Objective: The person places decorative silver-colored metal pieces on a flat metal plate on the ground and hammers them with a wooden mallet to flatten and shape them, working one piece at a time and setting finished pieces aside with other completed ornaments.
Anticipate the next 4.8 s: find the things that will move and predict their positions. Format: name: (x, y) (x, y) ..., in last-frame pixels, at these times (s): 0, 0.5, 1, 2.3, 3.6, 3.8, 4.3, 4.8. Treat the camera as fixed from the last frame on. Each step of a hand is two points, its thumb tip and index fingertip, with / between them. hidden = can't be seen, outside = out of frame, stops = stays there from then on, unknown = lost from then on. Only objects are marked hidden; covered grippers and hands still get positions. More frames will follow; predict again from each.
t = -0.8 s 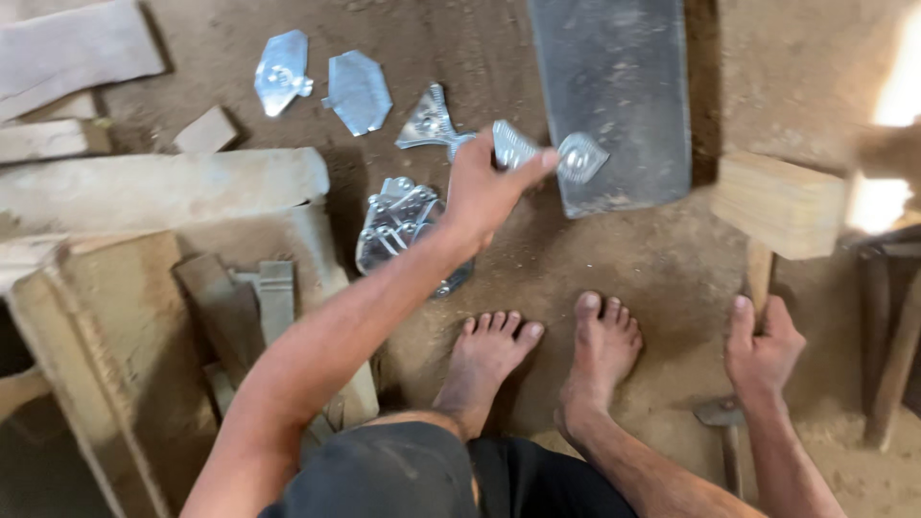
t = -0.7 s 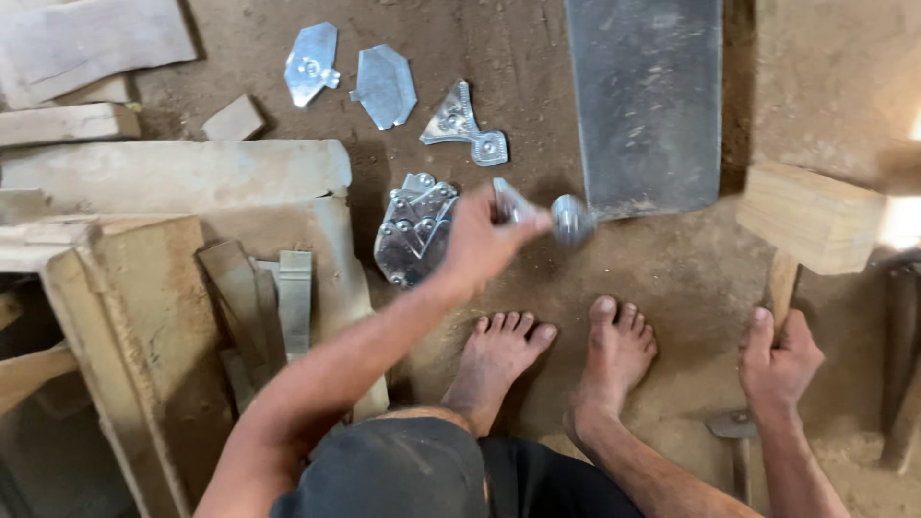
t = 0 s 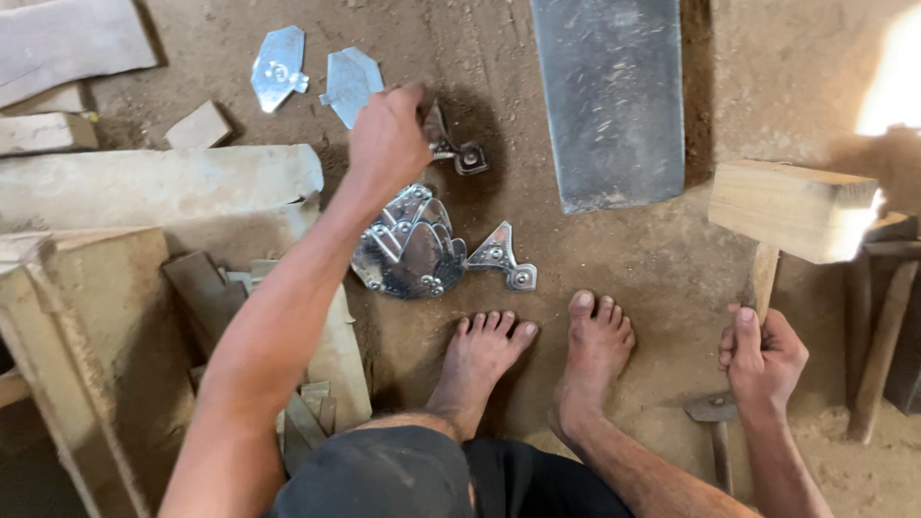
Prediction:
wooden mallet: (784, 227) (825, 200) (682, 114) (689, 122) (740, 182) (741, 178) (807, 208) (704, 193)
embossed silver ornament with flared base: (448, 144) (615, 126) (589, 119) (589, 120) (604, 131) (602, 130) (516, 201) (545, 231)
left hand: (432, 129)/(429, 102) (544, 155)/(565, 136) (595, 146)/(592, 127) (597, 145)/(590, 129) (582, 151)/(582, 153) (583, 151)/(579, 156) (492, 211)/(491, 200) (547, 223)/(559, 205)
right hand: (747, 309)/(731, 312) (766, 304)/(748, 300) (721, 249)/(738, 230) (730, 233)/(742, 232) (714, 284)/(731, 276) (719, 299)/(719, 295) (761, 327)/(748, 331) (711, 324)/(714, 315)

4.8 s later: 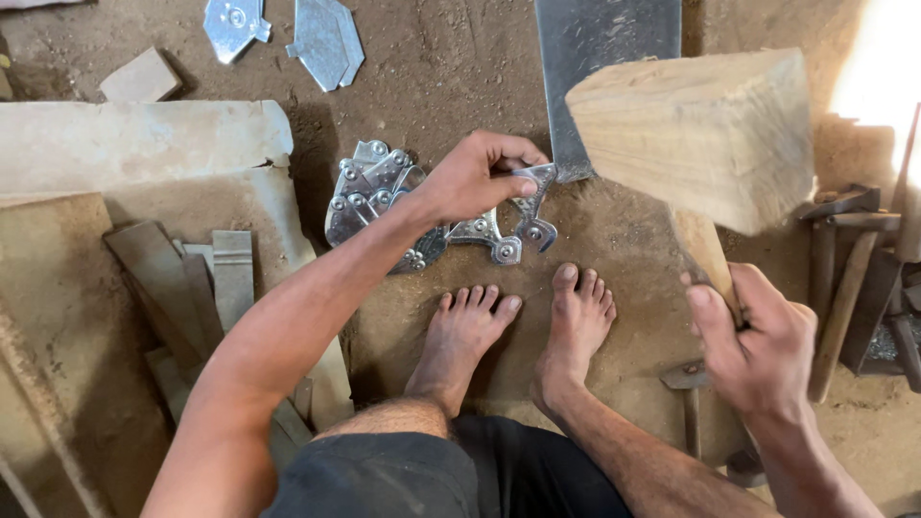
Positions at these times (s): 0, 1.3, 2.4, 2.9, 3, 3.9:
wooden mallet: (694, 158) (648, 113) (654, 213) (669, 159) (700, 171) (642, 215)
embossed silver ornament with flared base: (531, 200) (550, 167) (507, 120) (519, 113) (528, 110) (544, 148)
left hand: (532, 192)/(545, 173) (535, 163)/(541, 143) (515, 153)/(502, 145) (518, 145)/(503, 139) (522, 143)/(506, 132) (539, 178)/(527, 168)
right hand: (698, 290)/(699, 282) (673, 257)/(689, 269) (680, 288)/(693, 281) (692, 277)/(712, 296) (706, 285)/(723, 298) (679, 323)/(701, 331)

